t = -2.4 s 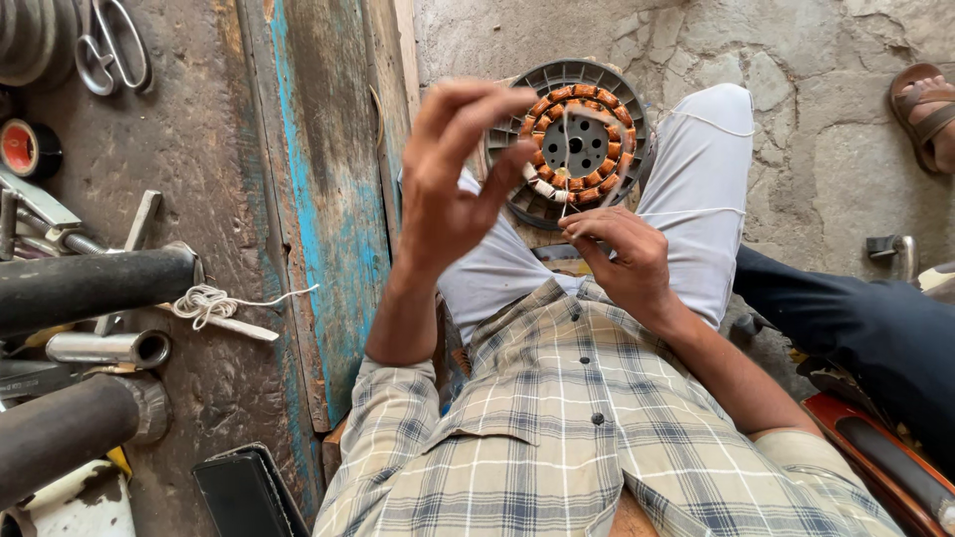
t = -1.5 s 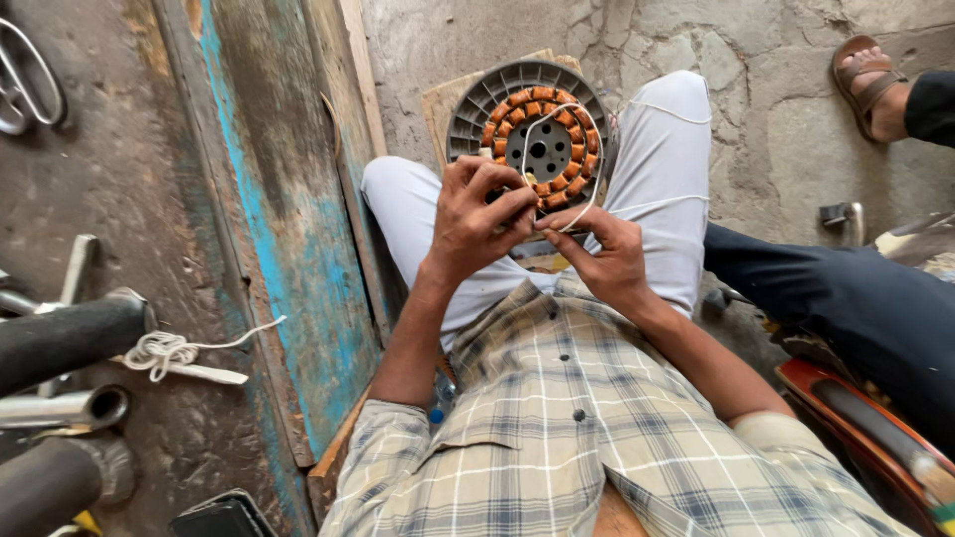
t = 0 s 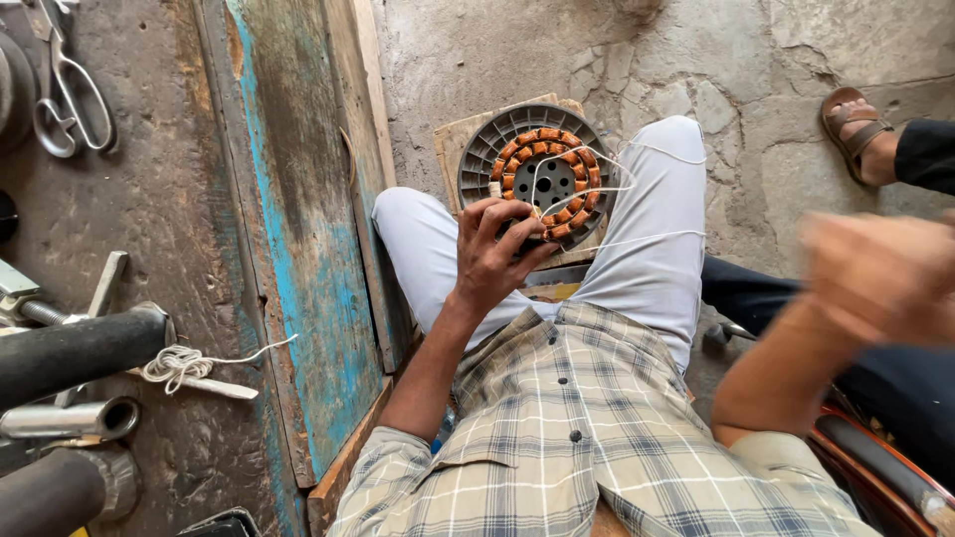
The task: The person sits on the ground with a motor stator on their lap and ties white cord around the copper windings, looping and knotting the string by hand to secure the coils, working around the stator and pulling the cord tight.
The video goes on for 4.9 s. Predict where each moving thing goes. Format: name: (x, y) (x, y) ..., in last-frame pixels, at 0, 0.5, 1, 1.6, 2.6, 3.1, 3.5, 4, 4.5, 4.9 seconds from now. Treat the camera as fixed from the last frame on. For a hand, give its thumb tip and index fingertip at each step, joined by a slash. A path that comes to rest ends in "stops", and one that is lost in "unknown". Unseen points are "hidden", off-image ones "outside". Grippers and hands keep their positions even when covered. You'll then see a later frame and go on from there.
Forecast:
long white cord: (615, 173) (581, 192) (718, 214) (673, 224) (636, 250) (639, 253) (636, 249) (633, 264) (636, 251) (631, 249)
left hand: (556, 246)/(538, 226) (532, 241)/(531, 221) (531, 237)/(532, 221) (540, 239)/(539, 219) (539, 248)/(536, 230) (536, 246)/(536, 232) (541, 241)/(537, 231) (533, 251)/(538, 232) (538, 247)/(546, 233) (539, 243)/(544, 229)
right hand: (805, 288)/(804, 258) (596, 293)/(585, 247) (889, 187)/(916, 150) (589, 255)/(591, 216) (543, 310)/(546, 316) (560, 296)/(552, 323) (560, 292)/(557, 315) (561, 308)/(554, 328) (551, 296)/(549, 316) (559, 291)/(555, 313)

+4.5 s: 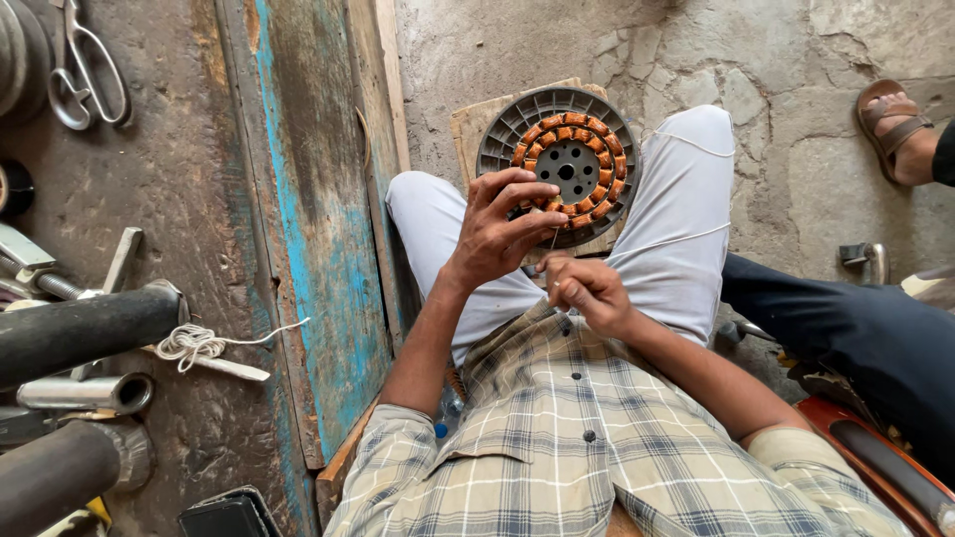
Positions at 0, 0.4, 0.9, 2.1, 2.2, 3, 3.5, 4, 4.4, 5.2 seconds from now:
long white cord: (657, 243) (652, 242) (651, 241) (674, 292) (654, 289) (576, 230) (597, 209) (562, 224) (557, 206) (538, 205)
left hand: (555, 236)/(564, 222) (557, 232)/(562, 218) (560, 228)/(559, 221) (597, 322)/(594, 298) (599, 325)/(598, 283) (581, 311)/(579, 264) (536, 270)/(516, 228) (504, 251)/(479, 215) (400, 209)/(391, 190) (562, 278)/(558, 249)
right hand: (567, 286)/(563, 307) (575, 281)/(569, 304) (560, 291)/(559, 307) (767, 295)/(755, 287) (707, 292)/(707, 281) (595, 307)/(603, 290) (632, 264)/(644, 253) (626, 259)/(636, 251) (669, 203)/(673, 195) (591, 273)/(596, 261)

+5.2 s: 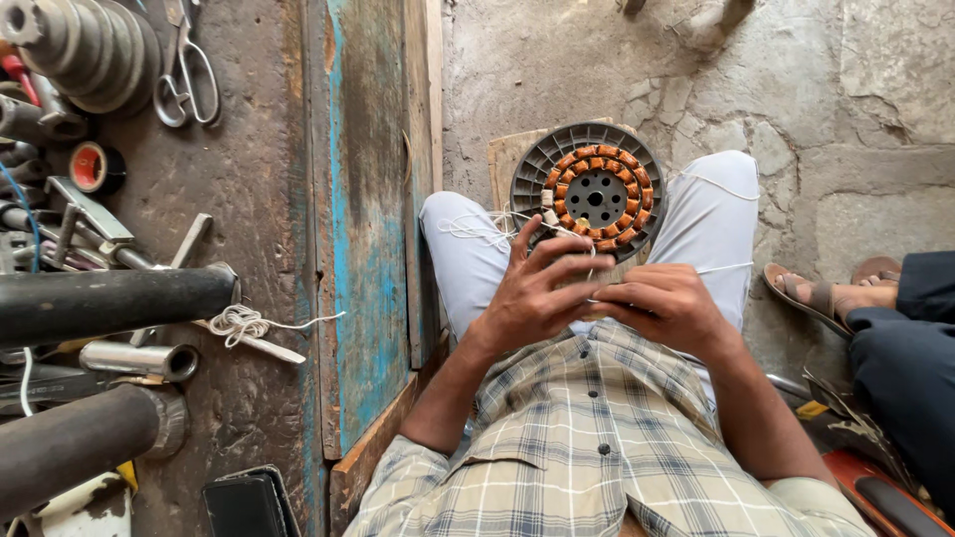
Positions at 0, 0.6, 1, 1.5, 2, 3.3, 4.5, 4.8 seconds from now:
long white cord: (567, 234) (577, 264) (589, 267) (484, 225) (490, 224) (581, 266) (501, 237) (503, 236)
left hand: (585, 305)/(584, 277) (521, 260)/(524, 260) (588, 304)/(584, 270) (581, 300)/(577, 270) (584, 303)/(580, 278) (549, 271)/(546, 266) (624, 343)/(616, 310) (629, 318)/(622, 302)
right hand: (614, 304)/(620, 292) (638, 277)/(641, 267) (614, 293)/(618, 281) (606, 294)/(608, 281) (607, 303)/(610, 290) (633, 275)/(634, 262) (650, 267)/(651, 258) (641, 295)/(639, 285)

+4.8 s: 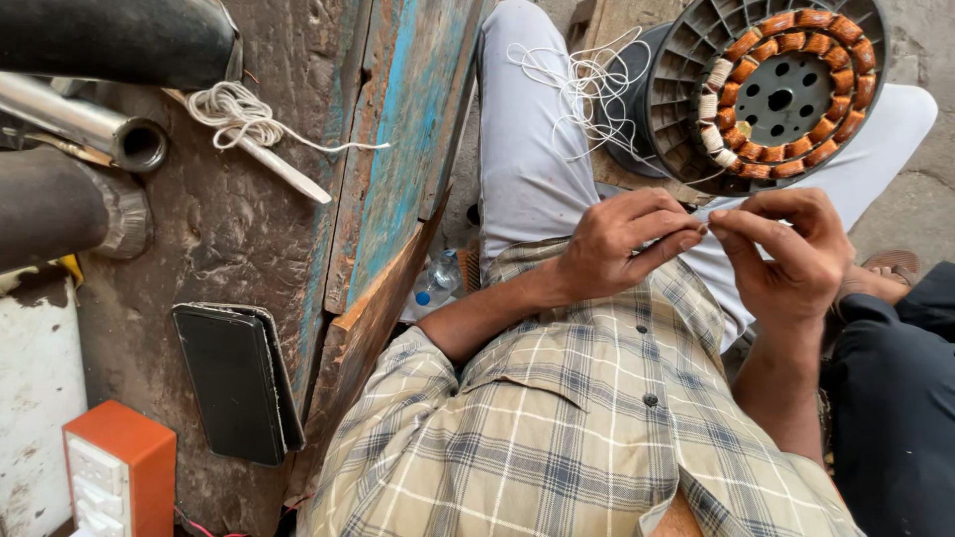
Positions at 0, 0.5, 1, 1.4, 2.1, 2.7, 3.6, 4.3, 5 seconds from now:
long white cord: (589, 87) (596, 84) (587, 77) (584, 77) (584, 78) (583, 80) (581, 73) (674, 186) (705, 174)
left hand: (695, 242)/(696, 221) (683, 241)/(690, 228) (662, 206)/(669, 195) (659, 183)/(648, 162) (656, 177)/(649, 167) (652, 178)/(648, 169) (653, 183)/(669, 167) (669, 223)/(678, 210) (624, 175)/(640, 196)
right hand: (716, 219)/(727, 210) (841, 196)/(868, 191) (705, 212)/(723, 201) (731, 175)/(754, 182) (728, 173)/(747, 187) (730, 129)/(745, 129) (699, 138)/(714, 124) (616, 304)/(634, 287) outside

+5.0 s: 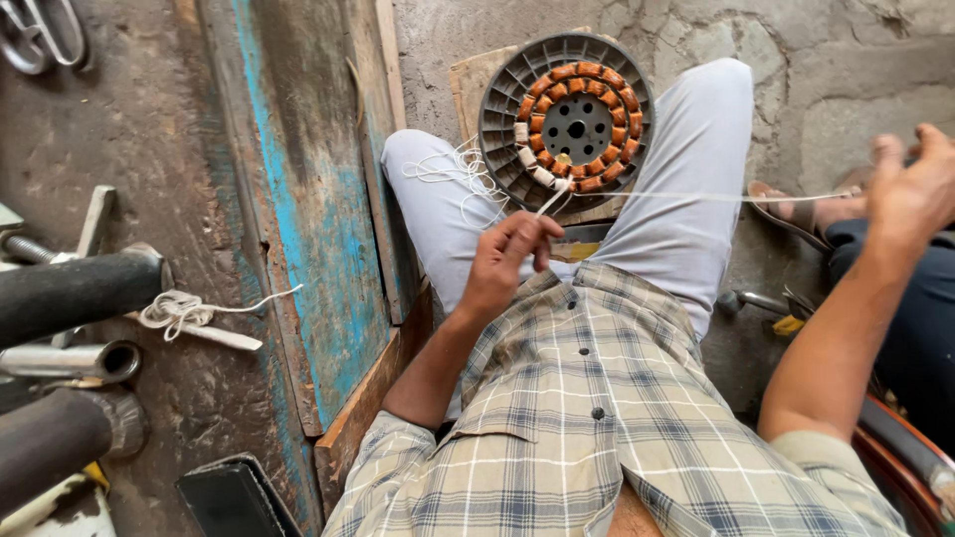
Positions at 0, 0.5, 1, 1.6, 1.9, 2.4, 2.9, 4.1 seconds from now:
long white cord: (612, 194) (654, 170) (649, 171) (666, 168) (595, 195) (591, 207) (610, 187) (595, 194)
left hand: (533, 228)/(557, 237) (549, 242)/(557, 237) (558, 248)/(565, 241) (560, 237)/(567, 232) (562, 246)/(570, 239) (567, 243)/(576, 236) (574, 240)/(583, 235) (558, 241)/(566, 234)
right hand: (886, 118)/(929, 109) (936, 77)/(920, 76) (863, 106)/(852, 107) (831, 111)/(868, 80) (702, 184)/(682, 193) (639, 235)/(628, 217) (633, 209)/(636, 173) (671, 197)/(659, 209)

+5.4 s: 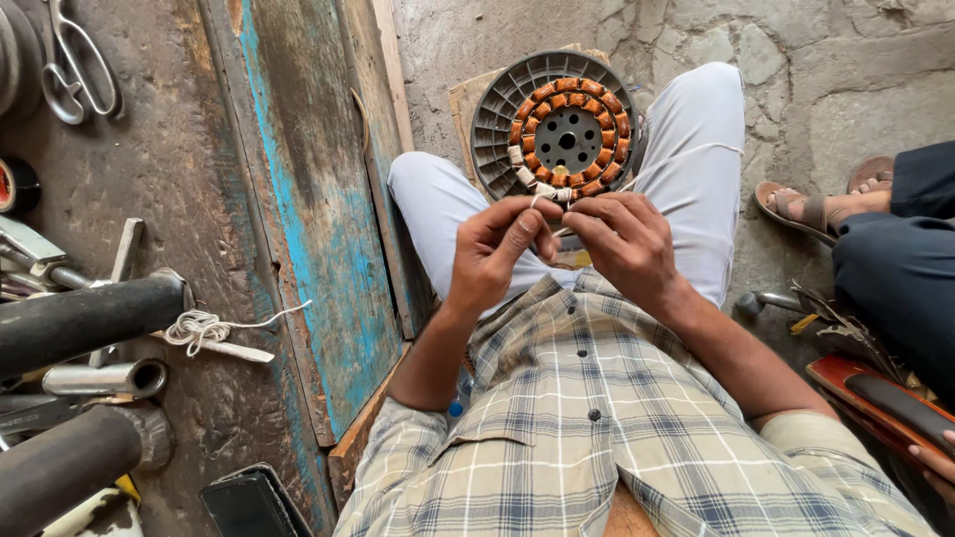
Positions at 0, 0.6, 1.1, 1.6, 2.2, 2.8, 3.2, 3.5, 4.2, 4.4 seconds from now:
long white cord: (634, 178) (623, 173) (627, 179) (631, 185) (630, 177) (612, 143) (615, 141) (615, 142) (617, 155) (616, 229)
left hand: (534, 219)/(551, 203) (569, 210)/(571, 194) (572, 213)/(572, 193) (575, 223)/(573, 202) (575, 217)/(575, 198) (579, 223)/(579, 208) (577, 213)/(568, 203) (579, 215)/(570, 211) (591, 224)/(582, 203) (589, 223)/(582, 206)
right hand: (576, 224)/(568, 214) (582, 225)/(591, 218) (584, 232)/(593, 225) (592, 235)/(598, 232) (580, 230)/(591, 226) (577, 188)/(591, 180) (576, 190)/(590, 181) (580, 196)/(589, 185) (669, 152)/(693, 117) (669, 256)/(661, 250)

